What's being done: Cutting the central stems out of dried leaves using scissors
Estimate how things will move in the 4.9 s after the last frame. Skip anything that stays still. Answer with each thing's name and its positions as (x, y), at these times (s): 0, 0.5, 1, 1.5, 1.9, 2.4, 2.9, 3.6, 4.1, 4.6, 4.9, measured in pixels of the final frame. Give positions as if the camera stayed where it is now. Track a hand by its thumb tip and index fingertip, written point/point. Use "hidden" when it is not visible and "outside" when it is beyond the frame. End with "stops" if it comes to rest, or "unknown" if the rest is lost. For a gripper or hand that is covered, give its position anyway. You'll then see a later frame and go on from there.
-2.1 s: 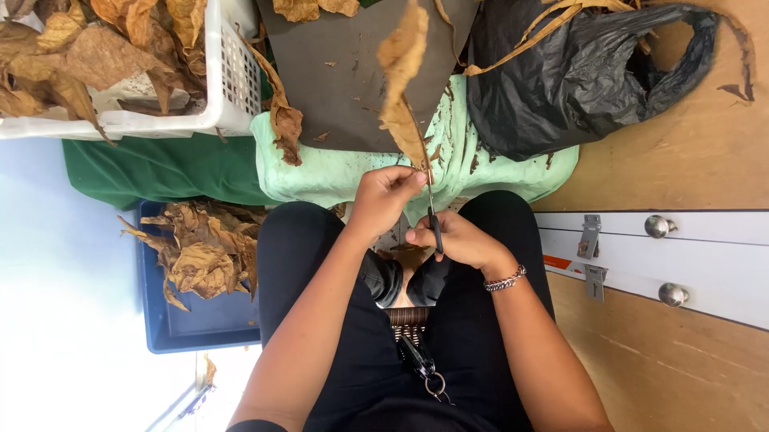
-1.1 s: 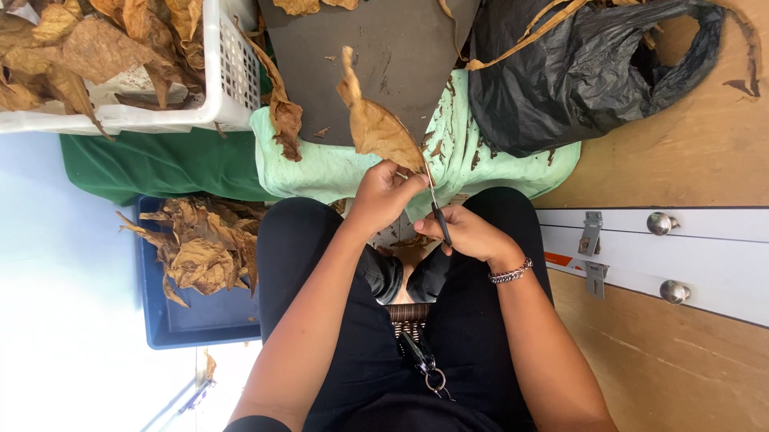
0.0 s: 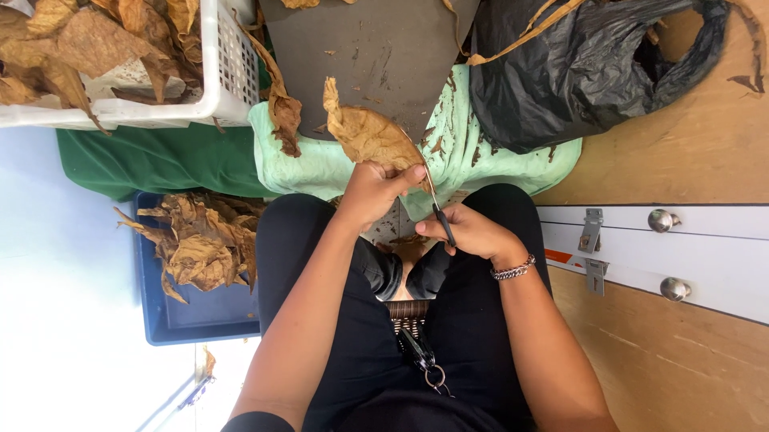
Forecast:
crinkled brown dried leaf: (373, 136) (375, 132) (382, 136) (381, 135) (382, 137) (378, 138) (383, 138) (386, 144) (385, 142) (391, 152) (391, 151)
left hand: (423, 168)/(404, 198) (415, 159)/(410, 191) (419, 164)/(403, 198) (428, 162)/(412, 193) (419, 159)/(407, 188) (421, 170)/(405, 183) (421, 160)/(414, 171) (421, 173)/(414, 178) (412, 169)/(409, 168) (423, 172)/(416, 166) (422, 166)/(406, 166)
right hand: (416, 228)/(444, 242) (417, 221)/(446, 238) (417, 224)/(447, 241) (417, 222)/(445, 241) (415, 223)/(444, 241) (416, 227)/(448, 244) (417, 217)/(448, 235) (415, 227)/(447, 241) (419, 231)/(445, 240) (417, 248)/(437, 246) (421, 239)/(434, 243)

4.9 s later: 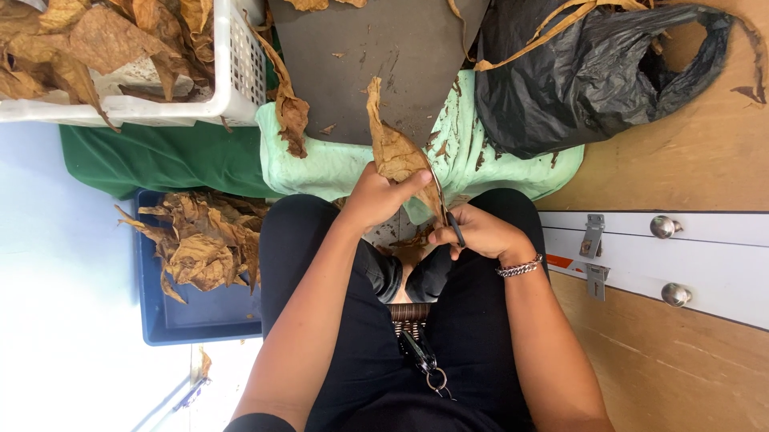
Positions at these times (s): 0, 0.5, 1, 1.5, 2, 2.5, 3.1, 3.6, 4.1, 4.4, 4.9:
crinkled brown dried leaf: (396, 154) (396, 152) (389, 147) (396, 146) (399, 146) (390, 142) (395, 145) (403, 147) (406, 150) (412, 156) (413, 159)
left hand: (428, 169)/(411, 169) (426, 169)/(408, 169) (422, 158)/(413, 167) (415, 163)/(410, 174) (417, 167)/(414, 171) (408, 158)/(405, 166) (418, 159)/(412, 160) (429, 161)/(419, 167) (428, 164)/(422, 168) (428, 167)/(423, 179) (430, 169)/(420, 183)
right hand: (425, 241)/(437, 246) (423, 244)/(437, 247) (422, 246)/(441, 248) (425, 255)/(451, 254) (420, 242)/(439, 248) (420, 245)/(446, 249) (419, 243)/(450, 246) (418, 239)/(442, 246) (424, 227)/(446, 238) stops

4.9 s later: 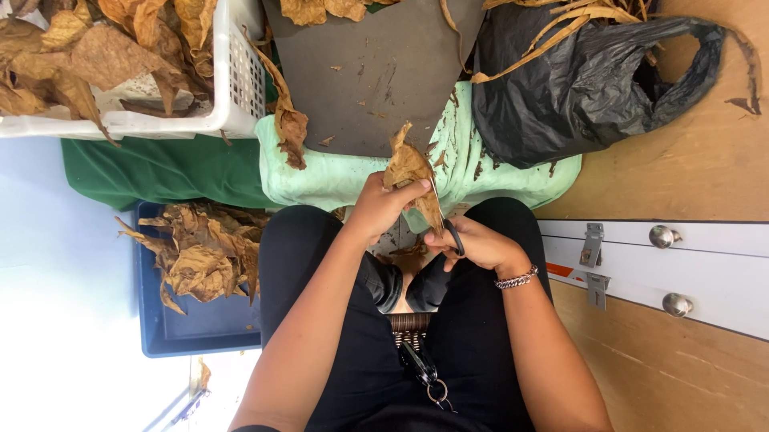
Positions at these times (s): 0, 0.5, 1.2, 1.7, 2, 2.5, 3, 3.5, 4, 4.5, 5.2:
crinkled brown dried leaf: (411, 170) (408, 170) (406, 168) (404, 169) (406, 168) (419, 185) (426, 188) (419, 194) (417, 195) (420, 198) (417, 204)
black-handled scissors: (443, 220) (445, 216) (443, 218) (439, 215) (439, 213) (440, 209) (450, 235) (446, 222) stops
left hand: (428, 181)/(418, 194) (429, 180)/(423, 185) (436, 176)/(415, 175) (430, 175)/(405, 174) (431, 178)/(408, 175) (428, 193)/(426, 192) (413, 175)/(412, 171) (419, 175)/(423, 173) (419, 177)/(423, 176) (418, 178)/(420, 170) (423, 184)/(424, 178)
right hand: (417, 237)/(442, 249) (423, 229)/(419, 243) (415, 225)/(437, 249) (413, 224)/(431, 242) (412, 219)/(422, 234) (416, 216)/(438, 238) (415, 225)/(431, 243) (414, 236)/(422, 246) (415, 232)/(422, 246) (427, 234)/(449, 245) (424, 237)/(442, 248)

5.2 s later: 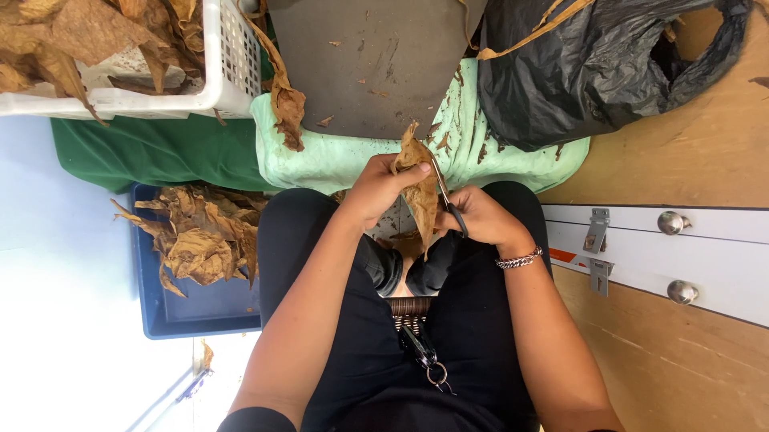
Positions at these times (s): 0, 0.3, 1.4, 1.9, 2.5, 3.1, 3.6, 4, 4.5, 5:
left hand: (427, 167)/(427, 161) (427, 152)/(423, 149) (426, 170)/(428, 170) (426, 161)/(427, 162) (428, 166)/(429, 166) (428, 171)/(432, 169) (425, 174)/(426, 171) (434, 163)/(436, 165) (438, 168)/(437, 182) (421, 155)/(418, 174)

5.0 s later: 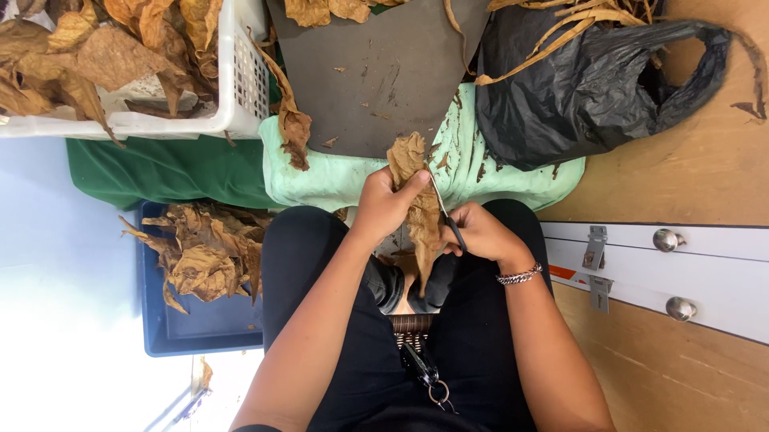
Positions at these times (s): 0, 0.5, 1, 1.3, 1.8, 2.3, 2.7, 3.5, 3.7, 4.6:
crinkled brown dried leaf: (422, 210) (423, 213) (421, 217) (420, 217) (420, 219) (414, 214) (422, 224) (407, 213) (405, 201) (319, 234)
black-handled scissors: (445, 215) (448, 217) (447, 218) (446, 217) (449, 217) (507, 199) (487, 184) (565, 176) (730, 146) (482, 233)
thin cut leaf stem: hidden hidden hidden hidden hidden hidden (446, 213) (481, 212) hidden hidden
left hand: (421, 173)/(418, 191) (433, 179)/(432, 181) (433, 185)/(430, 187) (431, 185)/(429, 189) (433, 189)/(432, 189) (427, 180)/(429, 178) (436, 196)/(439, 192) (426, 177)/(426, 177) (412, 166)/(418, 165) (323, 174)/(312, 160)
right hand: (430, 238)/(443, 250) (431, 239)/(454, 251) (426, 238)/(449, 253) (430, 240)/(440, 253) (428, 235)/(444, 250) (464, 206)/(455, 198) (441, 193)/(442, 193) (509, 156)/(507, 175) (695, 75)/(672, 107) (441, 235)/(443, 238)

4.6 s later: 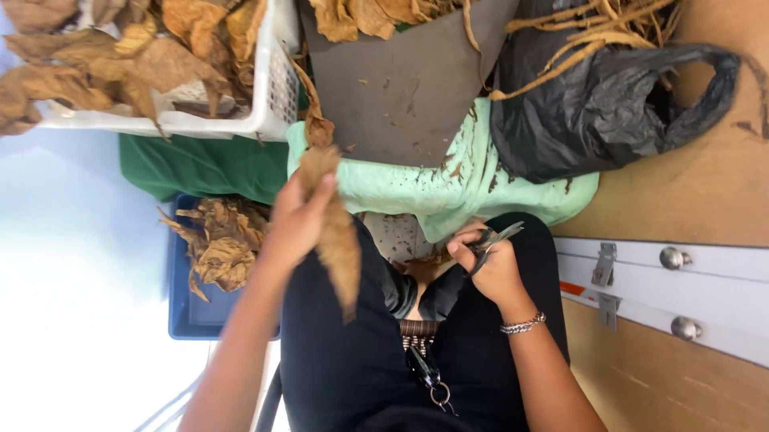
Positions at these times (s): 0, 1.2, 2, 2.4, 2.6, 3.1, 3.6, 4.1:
crinkled brown dried leaf: (335, 234) outside outside outside outside outside outside hidden
black-handled scissors: (489, 241) (431, 283) (452, 239) (453, 220) (449, 216) (448, 212) (453, 226) (446, 222)
broad orange leaf: hidden outside outside outside outside outside outside (449, 100)
left hand: (340, 174)/(332, 162) (447, 296)/(437, 257) (417, 99)/(424, 92) outside outside outside (450, 30)/(438, 45) (442, 180)/(439, 184)
right hand: (449, 241)/(451, 244) (412, 296)/(414, 304) (436, 255)/(438, 236) (438, 238)/(443, 226) (435, 233)/(443, 223) (435, 229)/(441, 220) (438, 240)/(443, 229) (437, 231)/(439, 233)

